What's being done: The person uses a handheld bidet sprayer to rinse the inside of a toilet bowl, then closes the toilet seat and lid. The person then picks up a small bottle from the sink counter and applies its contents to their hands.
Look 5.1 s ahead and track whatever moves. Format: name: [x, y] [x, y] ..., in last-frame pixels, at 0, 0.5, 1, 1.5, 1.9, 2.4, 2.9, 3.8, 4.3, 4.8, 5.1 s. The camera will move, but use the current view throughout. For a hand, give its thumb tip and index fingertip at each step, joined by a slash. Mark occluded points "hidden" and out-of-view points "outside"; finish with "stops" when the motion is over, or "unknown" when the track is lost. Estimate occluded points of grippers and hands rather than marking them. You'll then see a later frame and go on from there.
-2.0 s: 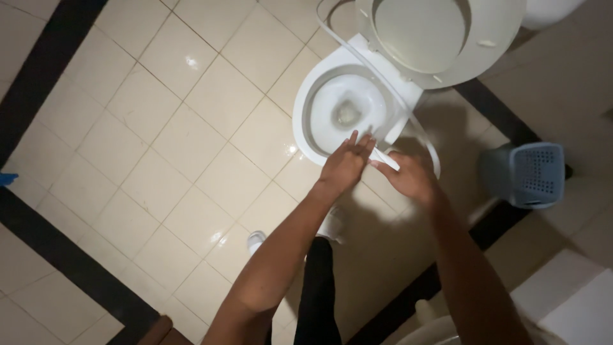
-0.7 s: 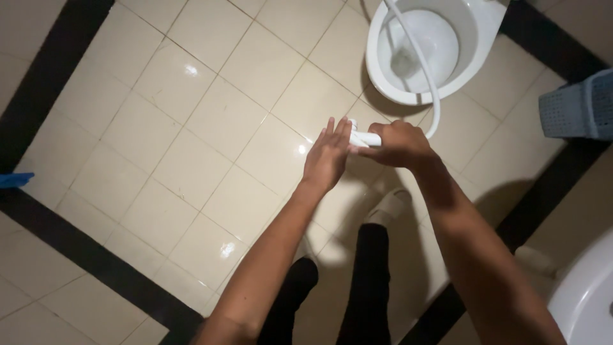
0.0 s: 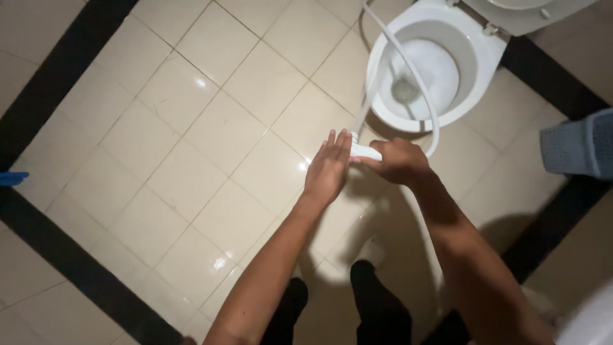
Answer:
white handheld bidet sprayer: [364, 151] [360, 142] [366, 150] [375, 171] [391, 180] [410, 184] [425, 181] [436, 173] [421, 165] [411, 160] [403, 155]
left hand: [344, 158]/[347, 134] [348, 149]/[343, 128] [356, 155]/[352, 136] [364, 174]/[364, 156] [381, 182]/[382, 163] [397, 185]/[403, 167] [405, 178]/[419, 163] [413, 168]/[430, 151] [400, 163]/[414, 144] [390, 159]/[402, 140] [384, 156]/[396, 138]
right hand: [355, 160]/[373, 158] [353, 152]/[366, 142] [357, 161]/[374, 153] [363, 182]/[380, 178] [378, 189]/[393, 187] [396, 191]/[412, 194] [412, 186]/[425, 187] [422, 178]/[436, 182] [408, 172]/[418, 162] [399, 165]/[414, 165] [391, 161]/[405, 154]

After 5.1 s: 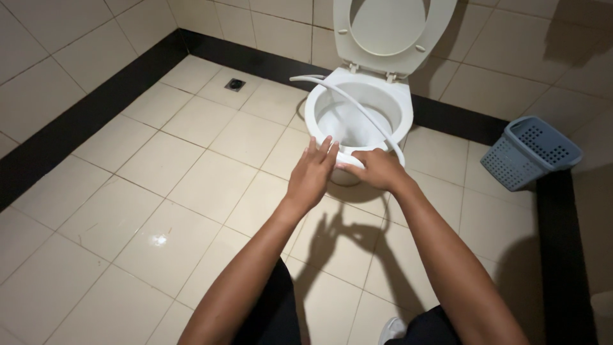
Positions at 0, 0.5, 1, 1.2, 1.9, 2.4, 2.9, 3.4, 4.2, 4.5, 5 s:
white handheld bidet sprayer: [349, 160] [341, 164] [341, 166] [342, 168] [347, 167] [346, 167] [353, 166] [357, 166] [368, 169] [374, 173] [387, 188]
left hand: [331, 165]/[335, 143] [326, 168]/[334, 149] [323, 170]/[332, 153] [320, 171]/[332, 155] [322, 172]/[334, 154] [321, 171]/[335, 152] [330, 169]/[341, 151] [332, 169]/[345, 151] [355, 176]/[358, 152] [350, 175]/[363, 156] [370, 191]/[378, 171]
right hand: [339, 167]/[353, 165] [333, 171]/[338, 163] [331, 177]/[334, 163] [333, 178]/[338, 168] [337, 177]/[341, 170] [337, 175]/[338, 165] [343, 174]/[345, 164] [348, 174]/[353, 167] [358, 177]/[370, 178] [363, 180]/[377, 184] [375, 195]/[388, 199]

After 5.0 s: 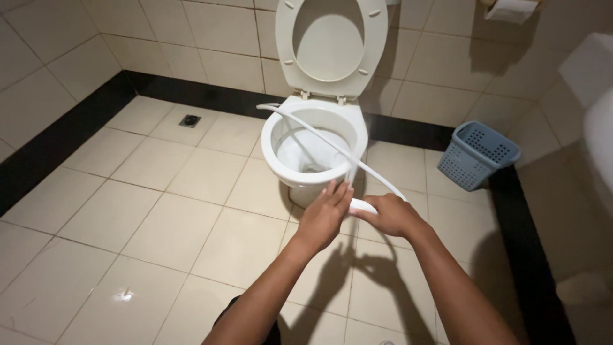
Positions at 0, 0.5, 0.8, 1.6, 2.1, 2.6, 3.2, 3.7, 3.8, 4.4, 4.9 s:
white handheld bidet sprayer: [361, 205] [353, 219] [343, 219] [293, 200] [273, 186] [254, 181] [257, 174] [261, 172] [261, 172] [288, 169] [327, 165]
left hand: [345, 210]/[350, 189] [334, 224]/[341, 204] [326, 227]/[330, 206] [274, 211]/[276, 186] [251, 194]/[256, 169] [230, 189]/[238, 162] [233, 181]/[241, 155] [237, 178]/[245, 153] [238, 178]/[246, 152] [266, 173]/[274, 149] [307, 170]/[316, 146]
right hand: [351, 213]/[364, 215] [342, 228]/[356, 229] [333, 229]/[349, 231] [285, 208]/[296, 209] [264, 193]/[277, 195] [243, 184]/[259, 196] [247, 177]/[259, 187] [250, 175]/[260, 184] [251, 174]/[260, 184] [280, 171]/[287, 180] [321, 166]/[319, 178]

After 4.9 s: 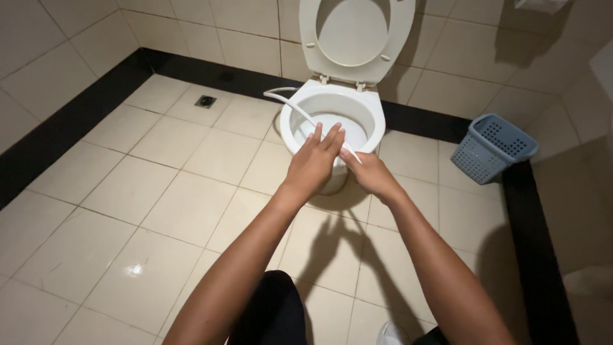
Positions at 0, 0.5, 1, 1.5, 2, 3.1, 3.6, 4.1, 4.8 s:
white handheld bidet sprayer: [350, 150] [350, 160] [339, 155] [330, 155] [327, 155] [318, 157] [299, 179] [292, 170] [309, 160]
left hand: [330, 154]/[341, 131] [339, 146]/[352, 124] [327, 143]/[340, 120] [316, 144]/[329, 122] [312, 145]/[323, 123] [298, 161]/[304, 143] [280, 185]/[283, 165] [274, 181]/[272, 159] [288, 172]/[288, 147]
right hand: [344, 150]/[340, 162] [355, 142]/[355, 168] [345, 136]/[343, 162] [334, 136]/[325, 151] [330, 138]/[330, 164] [311, 158]/[318, 172] [289, 184]/[297, 190] [284, 174]/[295, 181] [300, 164]/[312, 169]

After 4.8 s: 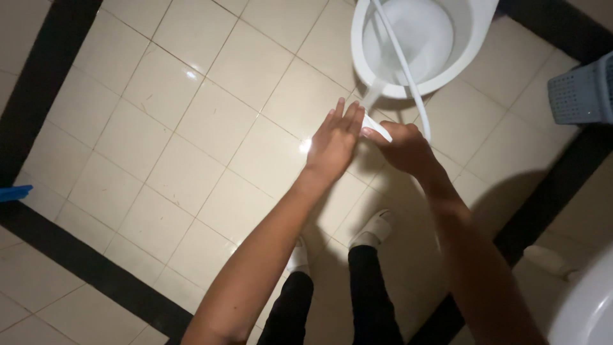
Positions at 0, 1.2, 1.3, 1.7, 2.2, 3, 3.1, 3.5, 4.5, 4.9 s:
white handheld bidet sprayer: [375, 128] [368, 142] [362, 146] [358, 161] [359, 171] [371, 165] [372, 167] [367, 172] [388, 163] [404, 158]
left hand: [351, 134]/[359, 107] [347, 146]/[352, 125] [339, 150]/[345, 131] [333, 161]/[342, 141] [338, 169]/[344, 150] [348, 162]/[360, 139] [350, 164]/[362, 139] [341, 173]/[360, 148] [365, 164]/[381, 140] [384, 152]/[399, 129]
right hand: [365, 136]/[375, 135] [354, 149]/[370, 154] [350, 155]/[366, 157] [344, 168]/[358, 156] [346, 181]/[353, 166] [358, 173]/[368, 162] [359, 176]/[369, 162] [354, 183]/[365, 165] [378, 173]/[387, 156] [392, 166]/[402, 148]

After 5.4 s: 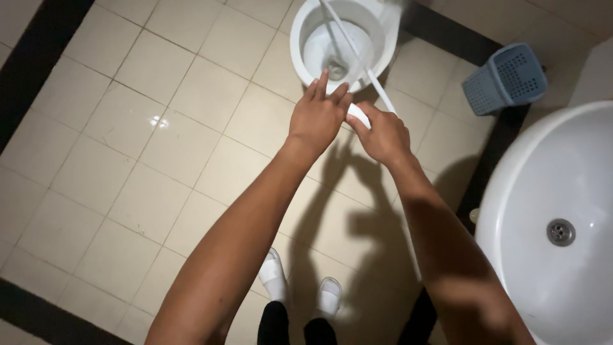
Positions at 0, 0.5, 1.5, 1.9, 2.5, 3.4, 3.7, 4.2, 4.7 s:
white handheld bidet sprayer: [358, 114] [343, 107] [341, 122] [340, 125] [342, 124] [355, 128] [348, 134] [328, 143] [310, 146]
left hand: [335, 113]/[345, 92] [318, 111]/[329, 87] [316, 126]/[328, 101] [316, 129]/[327, 105] [317, 128]/[329, 105] [332, 129]/[344, 107] [325, 137]/[336, 114] [304, 149]/[313, 125] [288, 155]/[294, 129]
right hand: [347, 118]/[355, 108] [333, 113]/[342, 107] [329, 129]/[341, 120] [328, 132]/[340, 124] [330, 132]/[342, 124] [344, 132]/[353, 124] [337, 139]/[349, 134] [316, 150]/[328, 145] [299, 154]/[311, 148]

